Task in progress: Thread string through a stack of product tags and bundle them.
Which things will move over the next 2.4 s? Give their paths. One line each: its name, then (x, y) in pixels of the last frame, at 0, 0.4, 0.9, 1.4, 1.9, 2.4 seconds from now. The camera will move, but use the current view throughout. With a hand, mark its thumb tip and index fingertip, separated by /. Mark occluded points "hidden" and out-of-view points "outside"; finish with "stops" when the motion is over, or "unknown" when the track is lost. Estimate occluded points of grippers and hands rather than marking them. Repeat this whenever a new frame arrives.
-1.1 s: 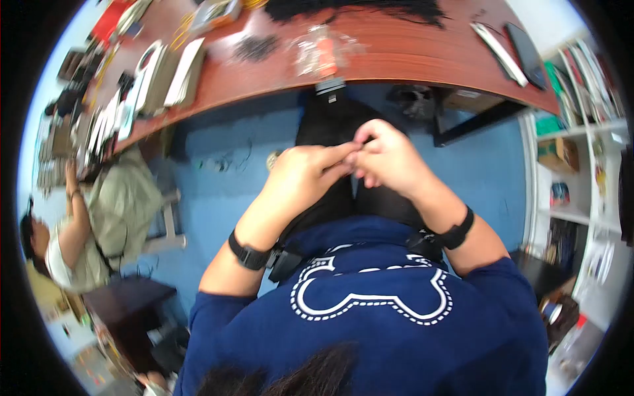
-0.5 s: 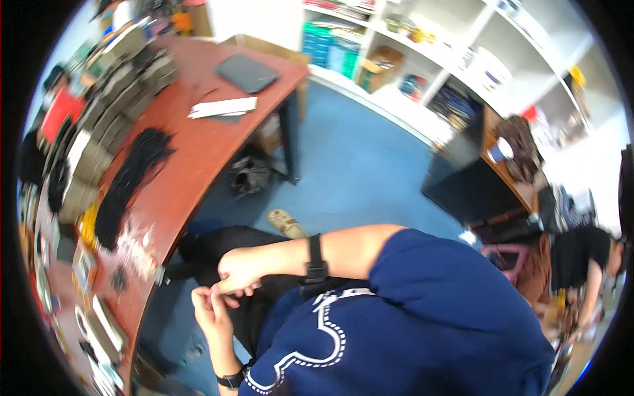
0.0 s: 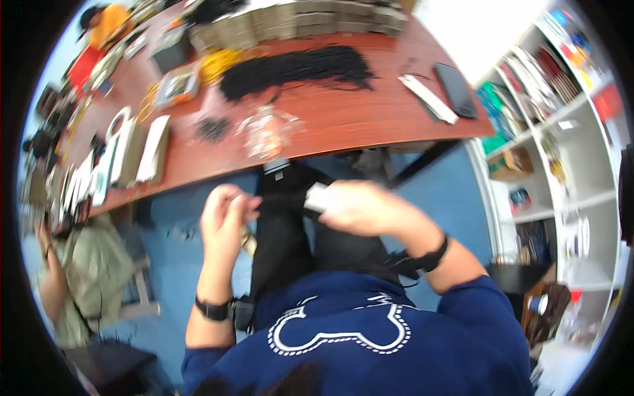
white product tag with black string: (317, 198) (422, 86) (428, 97) stops
grey-white product tag: hidden (163, 133) (204, 121) (296, 183) (286, 179) hidden
single black string: hidden hidden hidden hidden (310, 93) (319, 161)
left hand: (238, 197)/(238, 195) (159, 144)/(149, 139) (199, 159)/(190, 149) (294, 193)/(294, 199) (273, 188)/(274, 184) (306, 152)/(323, 155)
right hand: (330, 215)/(331, 202) (418, 95)/(424, 76) (328, 171)/(323, 159) (300, 173)/(309, 177) (319, 105)/(326, 104) (350, 221)/(339, 216)

